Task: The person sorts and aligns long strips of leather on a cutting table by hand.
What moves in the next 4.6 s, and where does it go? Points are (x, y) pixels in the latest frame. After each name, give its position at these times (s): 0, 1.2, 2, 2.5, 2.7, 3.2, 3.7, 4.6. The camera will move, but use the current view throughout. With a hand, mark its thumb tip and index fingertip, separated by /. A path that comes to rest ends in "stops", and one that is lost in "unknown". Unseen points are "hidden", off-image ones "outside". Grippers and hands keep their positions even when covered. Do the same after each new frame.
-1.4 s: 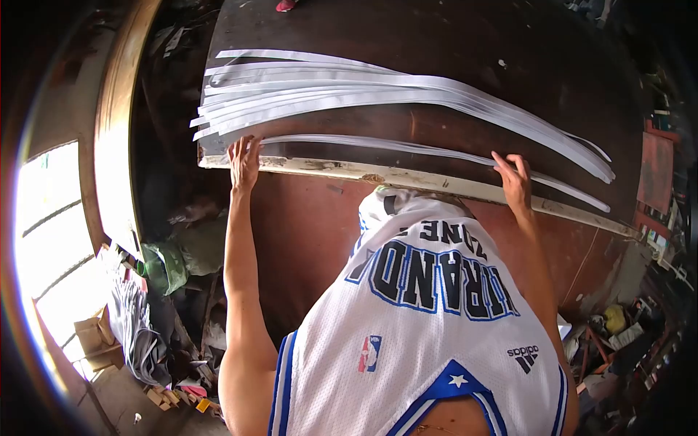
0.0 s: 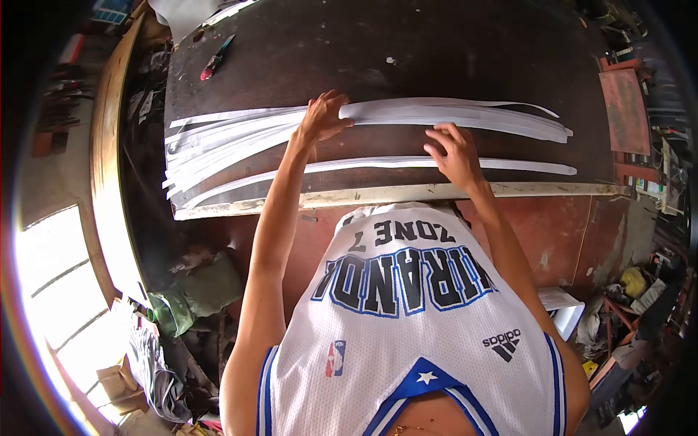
bundle of white leather strips: (387, 161) (387, 161) (387, 161) (387, 161) (387, 161) (387, 161) (416, 168) (361, 173)
loose bunch of white leather strips: (376, 111) (391, 117) stops
long white leather strip: hidden (302, 96) (356, 139) (407, 166) (398, 178) (399, 177) hidden hidden
left hand: (351, 123)/(348, 103) (187, 142)/(185, 136) (144, 216)/(143, 197) (156, 212)/(155, 202) (171, 211)/(171, 201) (187, 209)/(189, 202) (205, 211)/(203, 205) (224, 212)/(213, 202)
right hand: (427, 149)/(429, 132) (428, 78)/(433, 72) (551, 122)/(547, 110) (585, 164)/(586, 158) (574, 177)/(578, 171) (546, 188)/(557, 176) (553, 187)/(559, 178) (475, 181)/(471, 158)

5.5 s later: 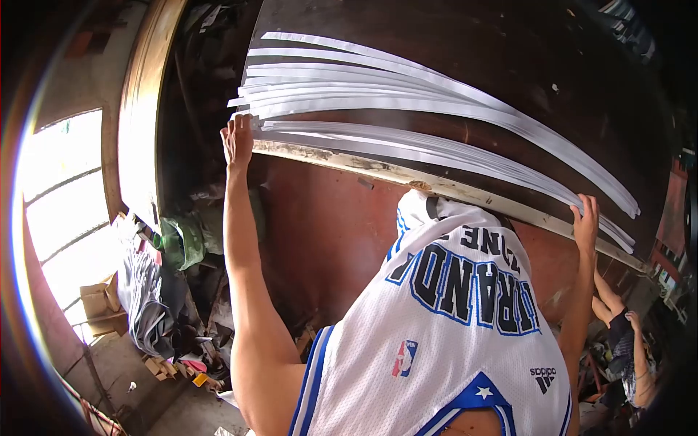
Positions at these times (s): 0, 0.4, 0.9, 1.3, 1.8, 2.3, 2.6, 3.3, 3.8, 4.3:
bundle of white leather strips: (436, 149) (439, 145) (471, 155) (471, 158) (460, 157) (455, 158) (456, 160) (471, 161) (466, 156) (473, 162)
loose bunch of white leather strips: (436, 93) (436, 93) (436, 93) (436, 93) (464, 104) (465, 109) (458, 115) (492, 121) stops
left hand: (244, 129)/(249, 116) (251, 135)/(254, 116) (352, 141)/(354, 124) (437, 159)/(443, 134) (463, 113)/(478, 97) (466, 129)/(473, 110) (458, 144)/(474, 130) (454, 141)/(493, 136) (460, 144)/(489, 137) (464, 154)/(491, 149)
right hand: (573, 206)/(579, 194) (579, 204)/(584, 192) (576, 205)/(584, 194) (525, 188)/(531, 170) (508, 184)/(513, 167) (507, 187)/(513, 171) (511, 190)/(516, 177) (507, 189)/(514, 171) (505, 188)/(521, 151) (517, 195)/(533, 168)

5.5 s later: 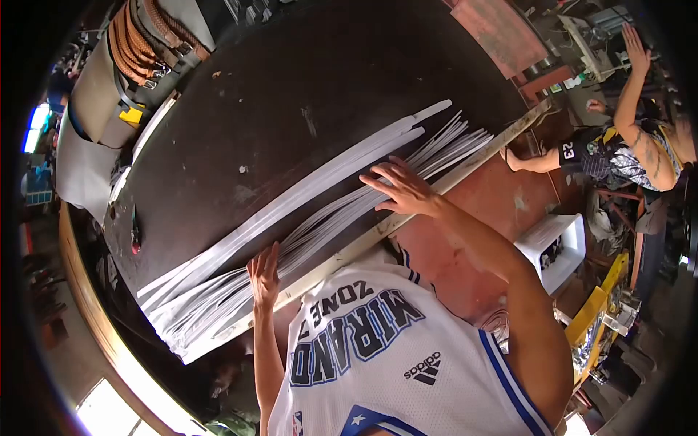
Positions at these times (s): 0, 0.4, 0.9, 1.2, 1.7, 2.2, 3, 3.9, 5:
bundle of white leather strips: (333, 218) (339, 216) (342, 214) (341, 210) (353, 204) (375, 195) (372, 201) (381, 198) (333, 230)
left hand: (270, 265)/(276, 243) (298, 267)/(280, 242) (293, 262)/(279, 242) (294, 258)/(280, 240) (348, 222)/(334, 196) (409, 178)/(407, 151) (406, 185)/(408, 173) (409, 179)/(411, 174) (406, 184)/(403, 169)
right hand: (380, 209)/(365, 177) (392, 196)/(380, 171) (402, 187)/(394, 165) (416, 172)/(408, 149) (436, 157)/(429, 135) (465, 138)/(474, 114) (470, 136)/(477, 124) (472, 134)/(477, 125) (467, 147)/(469, 129)

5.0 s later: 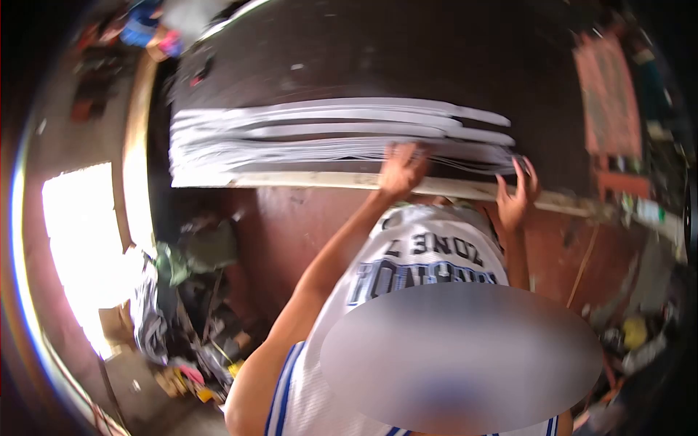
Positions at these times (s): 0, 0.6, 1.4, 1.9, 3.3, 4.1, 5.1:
bundle of white leather strips: (327, 150) (314, 156) (309, 149) (291, 156) stops
long white leather strip: (333, 129) (333, 129) (333, 129) (332, 128) (355, 130) (342, 142) (338, 149)
left hand: (424, 165)/(428, 150) (407, 162)/(399, 134) (236, 166)/(229, 149) (227, 131)/(227, 126) (262, 137)/(265, 127) (238, 142)/(238, 140) (227, 147)/(227, 145)
right hand: (500, 176)/(513, 160) (476, 168)/(475, 144) (499, 173)/(504, 147) (331, 125)/(329, 114) (377, 130)/(373, 125) (372, 133)/(374, 128) (447, 142)/(433, 128)

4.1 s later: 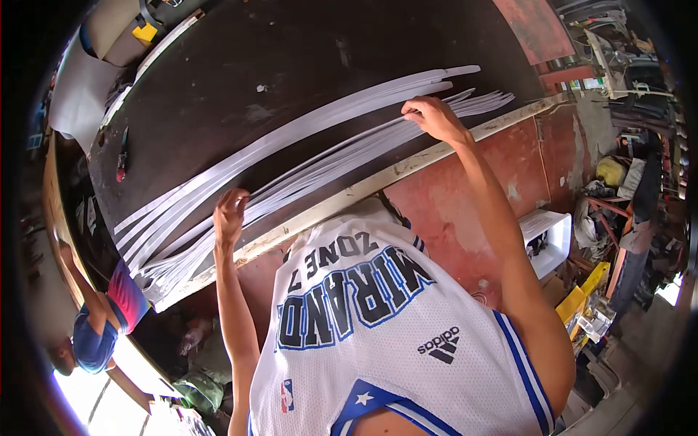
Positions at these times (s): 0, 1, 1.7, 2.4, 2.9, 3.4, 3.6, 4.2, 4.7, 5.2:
bundle of white leather strips: (333, 169) (333, 169) (333, 169) (333, 169) (279, 208) (270, 203) (269, 196) (340, 162) stops
pair of white leather strips: hidden hidden hidden hidden hidden hidden hidden (241, 132) (237, 152) (237, 185)
left hand: (245, 197)/(245, 195) (228, 213)/(226, 210) (236, 216)/(230, 209) (243, 215)/(240, 209) (251, 221)/(246, 212) (209, 241)/(200, 237) (182, 258)/(176, 257) (184, 199)/(181, 192) (229, 165)/(224, 157) (169, 241)/(166, 237)
right hand: (408, 115)/(408, 111) (462, 101)/(449, 94) (451, 103)/(449, 98) (466, 102)/(466, 95) (464, 109)/(449, 100) (389, 153)/(371, 132) (386, 151)/(365, 127) (288, 122)/(281, 107) (273, 137)/(273, 131) (304, 153)/(303, 148)

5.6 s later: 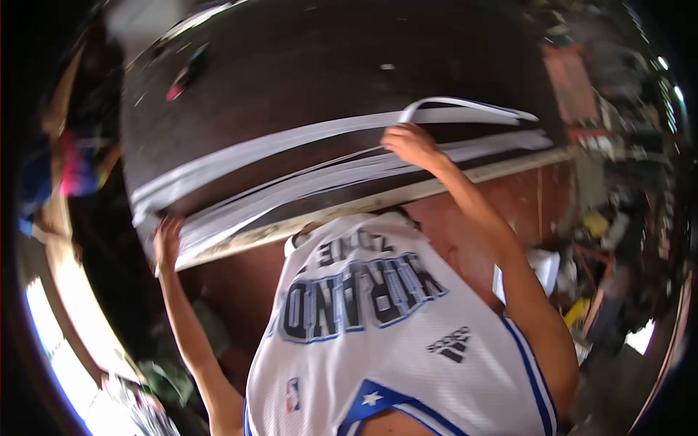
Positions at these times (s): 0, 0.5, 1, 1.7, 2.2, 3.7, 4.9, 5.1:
loose bunch of white leather strips: (322, 130) (322, 130) (322, 130) (322, 130) (322, 130) (322, 130) (346, 150) (348, 151)
pair of white leather strips: (327, 162) (388, 147) (415, 146) (424, 145) (426, 145) (431, 145) hidden hidden
left hand: (178, 227)/(181, 220) (169, 232)/(170, 225) (223, 204)/(225, 197) (234, 196)/(234, 193) (236, 197)/(237, 193) (247, 194)/(254, 191) (336, 142)/(339, 127) (332, 143)/(336, 129)
right hand: (389, 148)/(388, 146) (482, 137)/(481, 133) (515, 130)/(518, 122) (521, 128)/(526, 124) (527, 126)/(531, 125) (541, 135)/(536, 132) (469, 128)/(467, 117) (469, 128)/(468, 118)

